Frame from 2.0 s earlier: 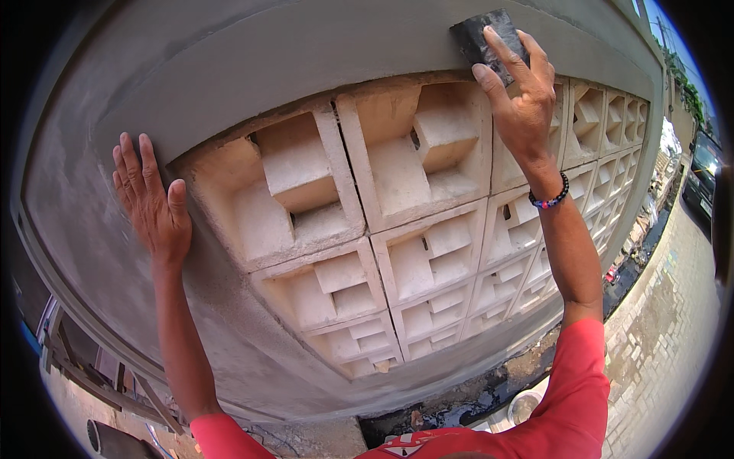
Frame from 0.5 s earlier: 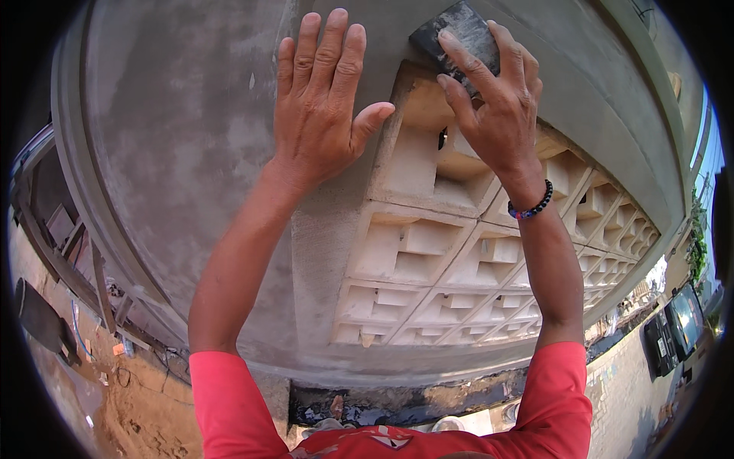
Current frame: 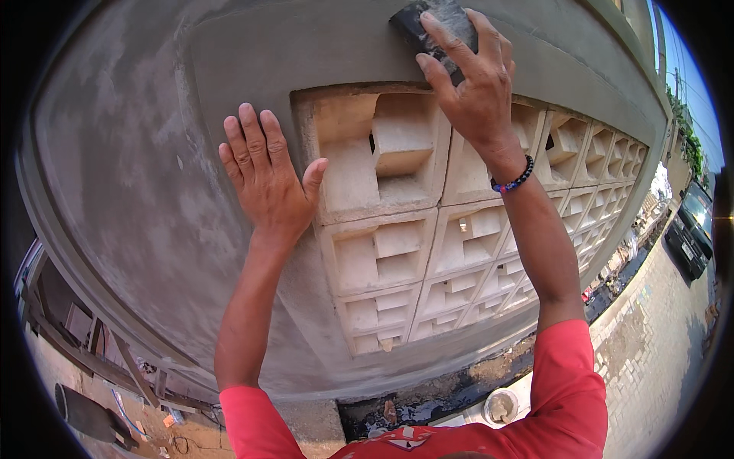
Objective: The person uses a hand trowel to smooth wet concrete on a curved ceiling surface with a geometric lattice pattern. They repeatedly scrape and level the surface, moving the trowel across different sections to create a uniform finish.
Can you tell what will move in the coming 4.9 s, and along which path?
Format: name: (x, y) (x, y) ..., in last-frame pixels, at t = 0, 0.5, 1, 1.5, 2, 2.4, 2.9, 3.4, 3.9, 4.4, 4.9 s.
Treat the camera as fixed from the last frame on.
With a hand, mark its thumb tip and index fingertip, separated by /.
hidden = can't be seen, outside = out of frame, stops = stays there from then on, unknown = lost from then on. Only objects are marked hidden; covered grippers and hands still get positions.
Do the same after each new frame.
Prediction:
black rectangular smoothing float: (436, 34) (392, 65) (490, 88) (558, 116) (599, 141) (589, 137) (572, 114) (558, 128) (582, 121) (541, 106) (601, 138)
right hand: (426, 61)/(424, 25) (390, 94)/(390, 59) (587, 81)/(599, 75) (613, 113)/(623, 108) (603, 140)/(600, 125) (598, 138)/(591, 128) (588, 120)/(579, 115) (576, 136)/(562, 127) (604, 125)/(595, 120) (551, 105)/(538, 102) (598, 139)/(608, 135)

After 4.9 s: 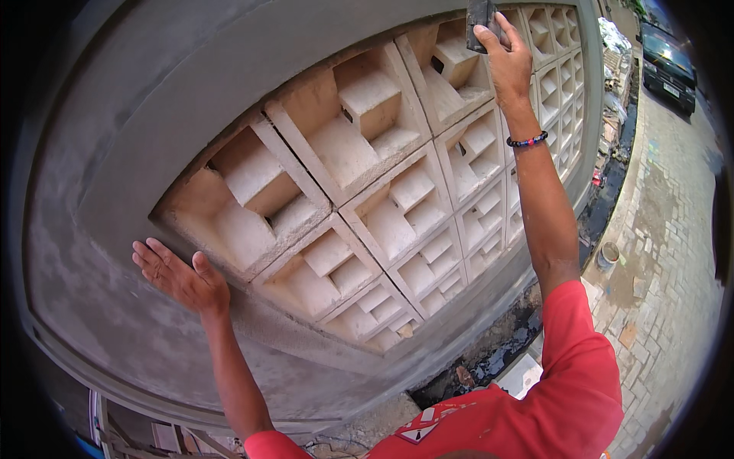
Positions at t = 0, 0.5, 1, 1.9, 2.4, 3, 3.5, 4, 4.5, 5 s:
black rectangular smoothing float: (484, 25) hidden hidden (365, 58) (466, 25) (474, 32) (481, 39) (417, 36) (488, 52) (472, 40)
right hand: (477, 29)/(494, 16) outside outside (392, 48)/(388, 45) (463, 19)/(481, 3) (464, 4)/outside (500, 32)/(480, 26) (452, 14)/(437, 18) (507, 53)/(492, 49) (488, 30)/(478, 26)

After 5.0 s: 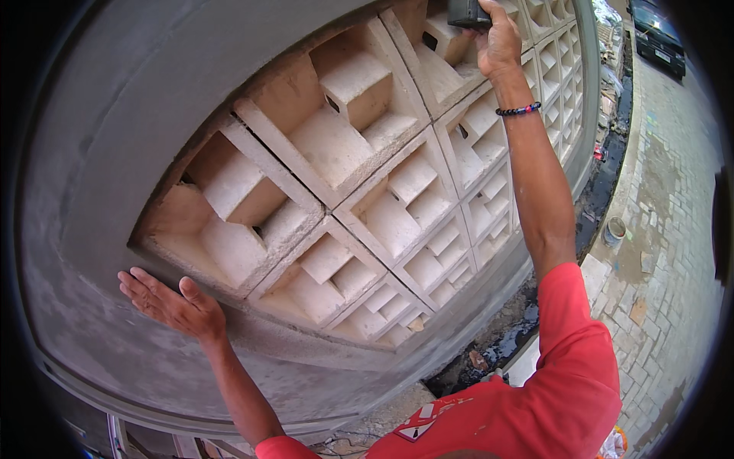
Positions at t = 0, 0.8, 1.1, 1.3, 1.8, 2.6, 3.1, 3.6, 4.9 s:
black rectangular smoothing float: (468, 11) (454, 12) (433, 24) (442, 16) (414, 2) (285, 52) (197, 106) (404, 37) (335, 36)
right hand: outside (489, 13)/(458, 5) (461, 25)/(437, 14) (471, 19)/(447, 6) (411, 12)/outside (308, 62)/(301, 10) (221, 117)/(193, 77) (439, 26)/(424, 19) (325, 62)/(356, 1)

